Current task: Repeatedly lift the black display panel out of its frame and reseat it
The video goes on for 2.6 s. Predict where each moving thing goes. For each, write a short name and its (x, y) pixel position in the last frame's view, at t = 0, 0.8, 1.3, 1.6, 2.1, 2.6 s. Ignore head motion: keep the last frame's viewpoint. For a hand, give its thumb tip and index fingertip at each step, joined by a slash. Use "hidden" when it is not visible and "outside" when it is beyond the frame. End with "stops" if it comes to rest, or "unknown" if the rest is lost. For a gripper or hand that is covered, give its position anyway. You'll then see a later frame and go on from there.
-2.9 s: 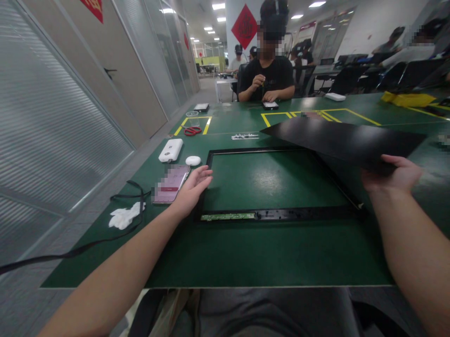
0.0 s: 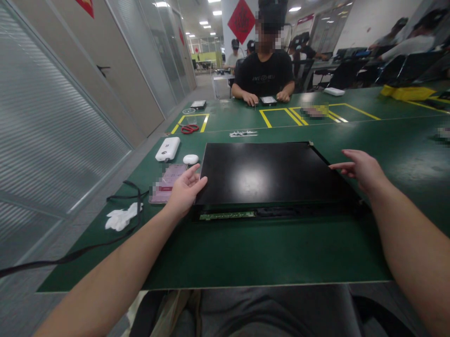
left hand: (210, 179)/(200, 165) (210, 180)/(205, 169) (212, 181)/(208, 170) (213, 182)/(209, 170) (213, 183)/(206, 168) (211, 182)/(202, 165)

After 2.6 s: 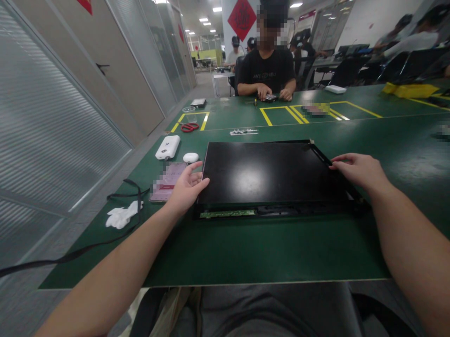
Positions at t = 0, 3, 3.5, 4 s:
left hand: (211, 180)/(203, 163) (211, 187)/(210, 170) (206, 186)/(205, 169) (205, 185)/(205, 171)

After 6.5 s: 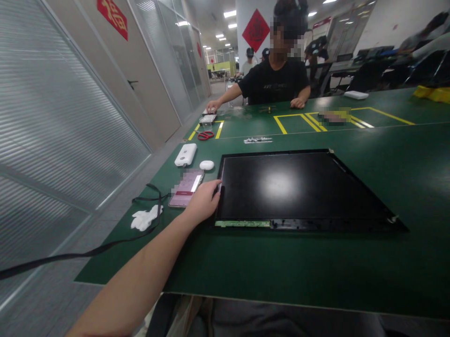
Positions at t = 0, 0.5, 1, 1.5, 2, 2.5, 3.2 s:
left hand: (219, 192)/(222, 182) (218, 192)/(223, 182) (218, 192)/(217, 181) (217, 191)/(223, 187) (222, 185)/(218, 177) (222, 185)/(211, 172) (225, 186)/(226, 175)

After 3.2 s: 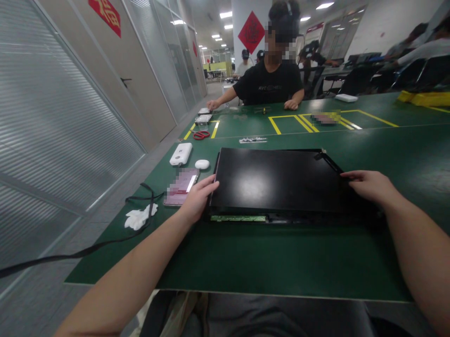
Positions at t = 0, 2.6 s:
black display panel: (280, 180) (295, 166)
right hand: (350, 184)/(340, 178) (373, 162)/(358, 163)

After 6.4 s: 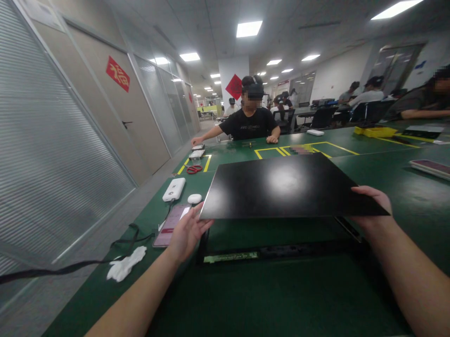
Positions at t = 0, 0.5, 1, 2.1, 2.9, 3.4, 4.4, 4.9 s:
black display panel: (281, 188) (261, 202) (257, 206) (260, 208) (262, 209) (268, 213) (271, 215) (273, 215)
left hand: (197, 207)/(207, 203) (197, 213)/(201, 202) (199, 214)/(198, 203) (205, 215)/(202, 204) (209, 216)/(208, 205) (213, 220)/(214, 209) (216, 227)/(215, 217) (218, 229)/(216, 217)
right hand: (346, 189)/(336, 183) (332, 195)/(318, 191) (323, 194)/(321, 191) (323, 195)/(323, 194) (327, 196)/(326, 194) (331, 195)/(330, 195) (330, 200)/(329, 200) (330, 200)/(329, 202)

